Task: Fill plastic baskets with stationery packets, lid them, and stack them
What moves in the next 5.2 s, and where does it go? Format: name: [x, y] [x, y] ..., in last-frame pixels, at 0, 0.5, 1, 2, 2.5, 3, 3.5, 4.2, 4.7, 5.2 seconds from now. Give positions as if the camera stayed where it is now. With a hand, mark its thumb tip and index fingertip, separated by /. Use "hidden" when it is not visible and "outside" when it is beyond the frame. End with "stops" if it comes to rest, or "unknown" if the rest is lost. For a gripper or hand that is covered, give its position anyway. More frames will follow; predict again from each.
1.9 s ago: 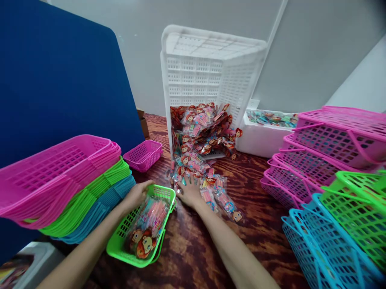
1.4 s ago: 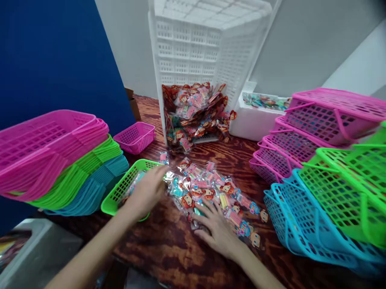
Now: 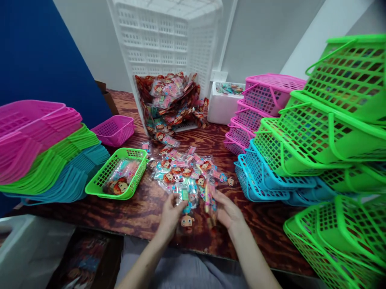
bunch of cartoon stationery packets: [209, 201] [184, 212] [193, 227] [193, 227] [195, 224] [195, 213] [190, 233] [195, 237] [187, 228] [183, 234]
left hand: [189, 199]/[184, 196] [176, 226]/[173, 196] [180, 232]/[179, 207] [179, 237]/[176, 213] [187, 227]/[184, 204] [194, 215]/[187, 193] [181, 233]/[186, 231] [187, 234]/[187, 235] [169, 236]/[188, 220] [172, 234]/[178, 232]
right hand: [211, 193]/[208, 188] [193, 215]/[181, 201] [211, 233]/[196, 221] [214, 237]/[200, 215] [204, 228]/[201, 222] [200, 220]/[196, 219] [196, 226]/[191, 226] [210, 218]/[203, 217] [204, 193]/[203, 200] [171, 184]/[166, 184]

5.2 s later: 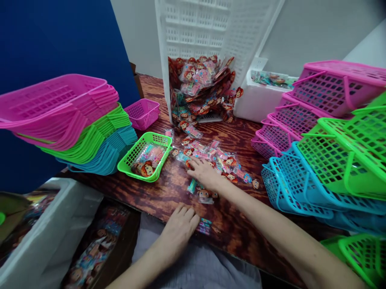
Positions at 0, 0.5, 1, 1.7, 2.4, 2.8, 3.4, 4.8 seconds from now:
bunch of cartoon stationery packets: [203, 226] [200, 227] [199, 224] [195, 223] [193, 226] [190, 225] [194, 225] [190, 227]
left hand: [191, 224]/[197, 223] [192, 223]/[193, 221] [186, 223]/[193, 217] [183, 224]/[188, 219] [181, 224]/[187, 219] [177, 224]/[186, 218] [181, 220]/[189, 213] [181, 222]/[191, 211]
right hand: [193, 175]/[188, 174] [205, 213]/[198, 212] [186, 176]/[192, 171] [181, 180]/[186, 172] [188, 196]/[180, 182] [198, 212]/[193, 211] [205, 181]/[206, 175] [194, 207]/[191, 209]

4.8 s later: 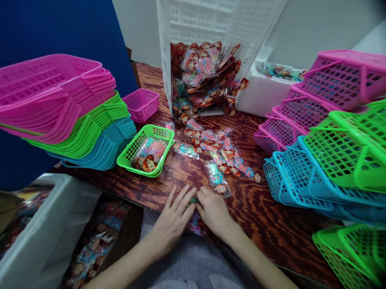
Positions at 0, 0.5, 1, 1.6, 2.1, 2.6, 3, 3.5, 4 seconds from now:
bunch of cartoon stationery packets: [195, 222] [200, 215] [202, 217] [201, 220] [202, 215] [202, 215] [207, 215] stops
left hand: [186, 216]/[196, 206] [187, 213]/[195, 205] [188, 215]/[197, 205] [190, 217]/[195, 209] [189, 218]/[200, 198] [187, 214]/[197, 202] [190, 217]/[202, 203] stops
right hand: [199, 202]/[195, 203] [215, 174]/[224, 171] [212, 195]/[209, 182] [210, 209]/[205, 209] [184, 153]/[182, 147] [218, 174]/[215, 171] [217, 178]/[219, 175] [222, 184]/[223, 184] [249, 176]/[250, 172]

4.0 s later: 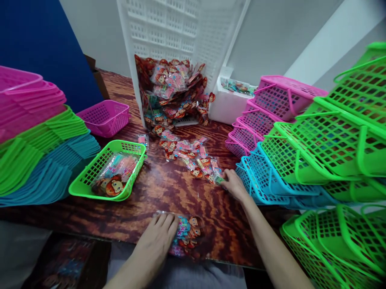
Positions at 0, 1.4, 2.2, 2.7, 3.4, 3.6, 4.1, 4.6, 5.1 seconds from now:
bunch of cartoon stationery packets: [184, 235] [191, 239] [189, 241] [191, 236] [191, 227] [192, 231] [191, 228] [193, 217] [194, 217]
left hand: [161, 239]/[178, 220] [169, 245]/[189, 219] [175, 244]/[190, 221] [176, 243]/[191, 217] [175, 227]/[187, 219] [180, 235]/[188, 219] [189, 229]/[188, 220] [186, 219]/[185, 217] [187, 221]/[187, 216]
right hand: [223, 183]/[223, 180] [216, 189]/[212, 181] [203, 223]/[191, 220] unknown

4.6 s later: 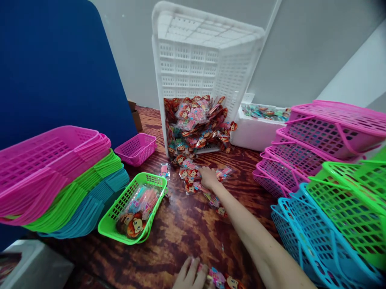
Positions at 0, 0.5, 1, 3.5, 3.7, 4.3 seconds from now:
bunch of cartoon stationery packets: [218, 280] [220, 282] outside hidden hidden outside
left hand: [208, 281]/[208, 278] [211, 287]/[210, 279] outside/[212, 277] unknown
right hand: [202, 178]/[199, 173] [197, 177]/[197, 172] [193, 186]/[194, 180] [239, 248]/[230, 239] [229, 233]/[235, 230] [215, 239]/[220, 221]

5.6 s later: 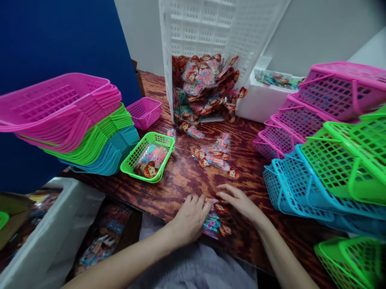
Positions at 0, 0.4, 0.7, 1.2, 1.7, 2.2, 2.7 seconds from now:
bunch of cartoon stationery packets: [213, 220] [213, 218] [209, 221] [208, 216] [208, 218] [177, 168] [151, 149]
left hand: [203, 226]/[211, 202] [204, 224]/[209, 202] [205, 225]/[208, 203] [205, 225]/[206, 204] [203, 224]/[207, 205] [178, 186]/[171, 164] [156, 158]/[149, 149]
right hand: [219, 193]/[216, 190] [216, 208]/[216, 185] [211, 227]/[200, 194] [210, 224]/[199, 188] [211, 224]/[199, 190] [211, 155]/[206, 145] [155, 171]/[153, 174]

